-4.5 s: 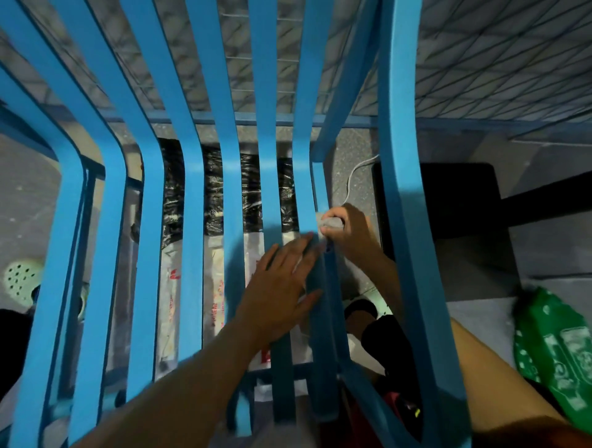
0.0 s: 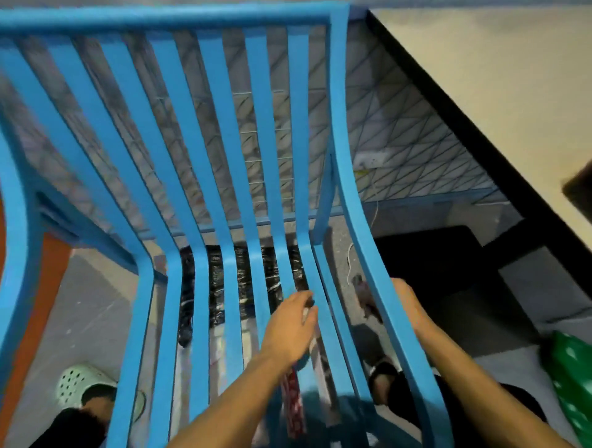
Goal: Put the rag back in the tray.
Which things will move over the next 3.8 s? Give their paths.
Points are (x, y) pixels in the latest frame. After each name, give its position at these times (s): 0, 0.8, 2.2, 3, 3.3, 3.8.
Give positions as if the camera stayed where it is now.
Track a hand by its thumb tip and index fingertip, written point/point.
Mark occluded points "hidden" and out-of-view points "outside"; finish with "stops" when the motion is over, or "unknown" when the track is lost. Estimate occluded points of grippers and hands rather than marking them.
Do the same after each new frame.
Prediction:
grey rag: (364, 297) (330, 300) (202, 354) hidden outside outside
left hand: (316, 304)/(315, 287) (306, 292)/(298, 267) (145, 333)/(161, 337) unknown
right hand: (365, 297)/(365, 302) (345, 306)/(337, 276) (240, 332)/(251, 326) unknown

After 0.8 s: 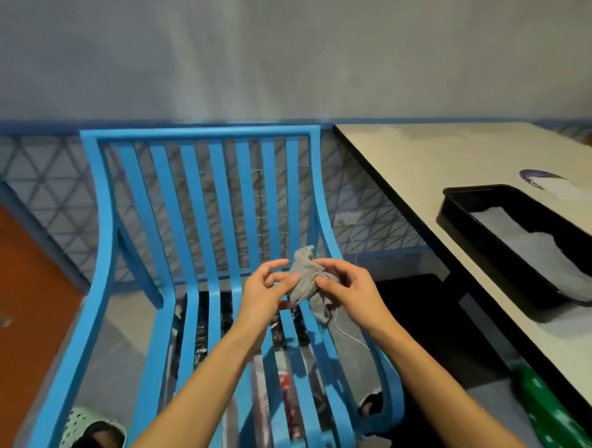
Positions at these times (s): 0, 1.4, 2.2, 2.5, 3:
grey rag: (310, 280) (241, 299) (543, 194) (560, 260) (560, 253)
left hand: (296, 275)/(291, 264) (215, 283)/(221, 288) (500, 206)/(509, 185) (538, 226)/(521, 218) (516, 222)/(525, 223)
right hand: (318, 281)/(313, 264) (261, 289)/(266, 288) (533, 159)/(535, 149) (549, 234)/(547, 210) (564, 231)/(554, 202)

